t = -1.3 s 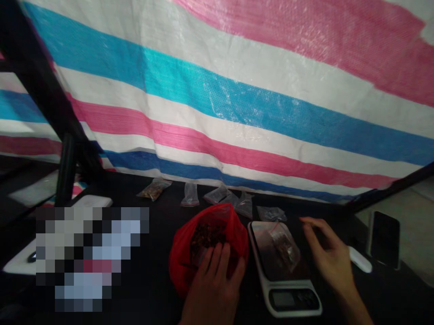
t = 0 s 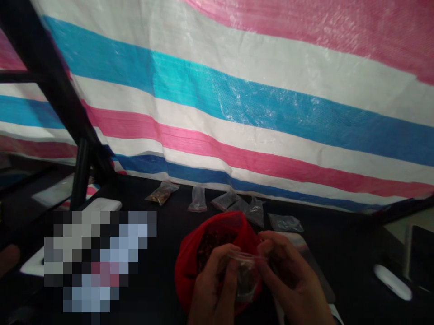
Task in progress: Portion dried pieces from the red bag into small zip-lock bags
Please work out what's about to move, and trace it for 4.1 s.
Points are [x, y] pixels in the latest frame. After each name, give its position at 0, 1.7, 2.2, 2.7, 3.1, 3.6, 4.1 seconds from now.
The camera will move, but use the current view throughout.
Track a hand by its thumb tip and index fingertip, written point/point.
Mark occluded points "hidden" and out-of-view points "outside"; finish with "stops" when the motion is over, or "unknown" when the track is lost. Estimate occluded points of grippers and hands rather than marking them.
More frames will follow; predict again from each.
small zip-lock bag of dried pieces: [245, 275] [249, 213] [179, 199] stops
small clear zip-lock bag: [197, 199] [197, 199] [197, 198] [219, 228] [197, 241] [190, 222] [198, 236]
small clear plastic scoop cup: [211, 271] [211, 271] [211, 271] [215, 267] [218, 265] [222, 261] hidden
red plastic bag of dried pieces: [216, 260] [216, 260] [216, 260] [216, 260] [216, 260] [216, 260] [226, 264]
right hand: [255, 257]/[257, 239] [255, 200]/[260, 190] [192, 204]/[186, 196] [209, 224]/[211, 227] [226, 241]/[221, 241] [226, 278]/[218, 259] [243, 254]/[231, 240]

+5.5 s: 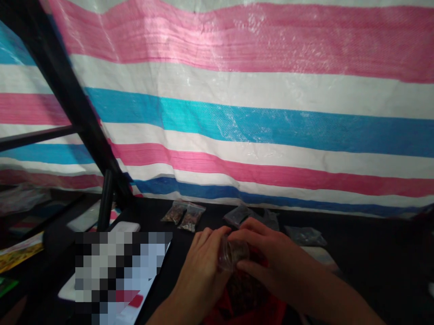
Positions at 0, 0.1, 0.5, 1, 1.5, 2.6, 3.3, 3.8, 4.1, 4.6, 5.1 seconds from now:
small clear zip-lock bag: [225, 256] [225, 257] [223, 254] [224, 256] [211, 258] [211, 252] [208, 253] [208, 253] [208, 243] [222, 262] [218, 258]
red plastic bag of dried pieces: [244, 289] [244, 289] [244, 289] [244, 289] [240, 286] [250, 297] [247, 289] [246, 285] [251, 288] stops
left hand: [228, 258]/[230, 232] [231, 260]/[231, 233] [229, 257]/[233, 237] [241, 257]/[231, 250] [216, 261]/[210, 256] [227, 258]/[219, 255] [222, 248]/[217, 243] [220, 249]/[215, 242] [222, 250]/[216, 240] [236, 265]/[232, 261] [237, 275]/[229, 249]
right hand: [245, 263]/[225, 252] [244, 261]/[220, 252] [237, 261]/[225, 252] [244, 251]/[227, 252] [255, 269]/[242, 261] [263, 268]/[252, 262] [251, 268]/[243, 256] [247, 264]/[243, 255] [256, 261]/[247, 252] [245, 267]/[227, 260] [242, 260]/[219, 250]

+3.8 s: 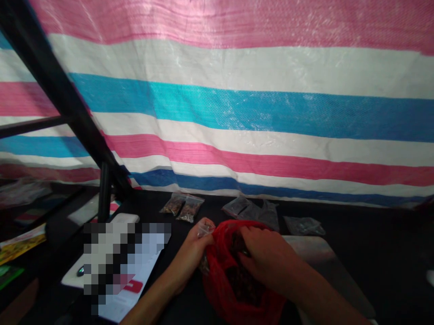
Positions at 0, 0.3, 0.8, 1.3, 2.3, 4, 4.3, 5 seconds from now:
small clear zip-lock bag: [205, 244] [205, 234] [219, 252] [215, 248] hidden hidden [225, 257] [226, 261]
small clear plastic scoop cup: [239, 246] [238, 239] [232, 249] [227, 243] [249, 264] [249, 256] [262, 239] [238, 254]
left hand: [217, 240]/[213, 233] [219, 240]/[213, 231] [233, 255]/[229, 251] [234, 264]/[227, 240] unknown
right hand: [245, 253]/[241, 245] [253, 251]/[245, 242] [241, 257]/[224, 250] [239, 251]/[216, 241] [263, 264]/[249, 274] [263, 269]/[247, 263] [270, 250]/[259, 243] [249, 258]/[219, 254]

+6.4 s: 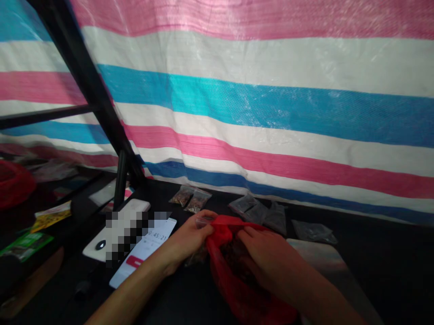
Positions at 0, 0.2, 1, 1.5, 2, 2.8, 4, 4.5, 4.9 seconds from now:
small clear zip-lock bag: [201, 238] [201, 237] [205, 233] [211, 225] [219, 240] [222, 247] [216, 278] [227, 247] [224, 258]
small clear plastic scoop cup: hidden hidden hidden [250, 238] [233, 233] hidden [244, 255] [259, 239] [245, 251]
left hand: [218, 228]/[221, 219] [218, 227]/[220, 219] [223, 225]/[222, 215] [225, 224]/[221, 205] [235, 243]/[232, 225] [225, 242]/[227, 218] [240, 274]/[230, 267] [247, 248]/[234, 222] [251, 262]/[239, 247]
right hand: [248, 254]/[240, 248] [248, 254]/[239, 249] [247, 252]/[238, 241] [258, 243]/[255, 240] [241, 239]/[222, 237] [272, 254]/[255, 258] [261, 269]/[245, 256] [272, 252]/[265, 245] [259, 260]/[246, 258]

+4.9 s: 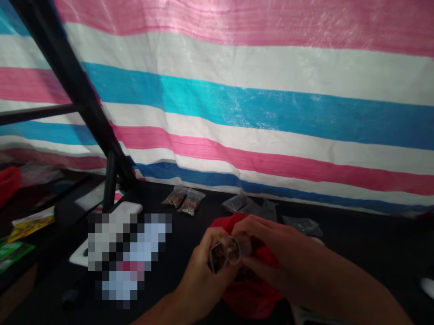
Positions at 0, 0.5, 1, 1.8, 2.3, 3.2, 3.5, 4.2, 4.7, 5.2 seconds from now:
small clear zip-lock bag: [218, 256] [218, 260] [213, 253] [225, 250] [256, 258] [313, 272] [319, 278] hidden hidden hidden
red plastic bag of dried pieces: [247, 269] [247, 269] [247, 269] [247, 269] [247, 269] [247, 269] [242, 267] [220, 259] [218, 260] [217, 261]
left hand: [243, 258]/[232, 244] [243, 261]/[232, 248] [228, 257]/[223, 236] [233, 261]/[232, 239] [225, 255]/[232, 243] [237, 279]/[254, 269] [225, 254]/[226, 244] [192, 216]/[192, 209] [189, 217]/[188, 213] [189, 217]/[189, 215]
right hand: [250, 255]/[238, 254] [240, 257]/[217, 251] [243, 245]/[225, 228] [228, 267]/[214, 235] unknown

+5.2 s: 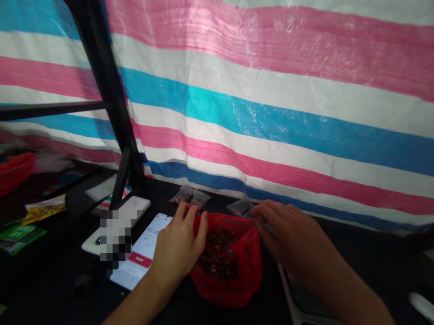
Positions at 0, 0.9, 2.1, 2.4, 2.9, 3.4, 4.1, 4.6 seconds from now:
small clear zip-lock bag: hidden [315, 275] [244, 259] [244, 258] [317, 268] [315, 278] stops
red plastic bag of dried pieces: [224, 259] [226, 267] [224, 270] [224, 270] [224, 270] [224, 270] [224, 268] [226, 272]
left hand: [200, 215]/[199, 213] [207, 219]/[205, 221] [202, 211]/[209, 206] [204, 215]/[211, 209] [201, 213]/[209, 207] [202, 215]/[210, 210] [215, 231]/[218, 227] [222, 233]/[226, 244]
right hand: [257, 220]/[252, 221] [321, 260]/[308, 246] [246, 262]/[227, 244] [244, 259]/[226, 239] [301, 268]/[295, 245] [343, 258]/[339, 239] [352, 260]/[343, 257] [317, 276]/[312, 254]

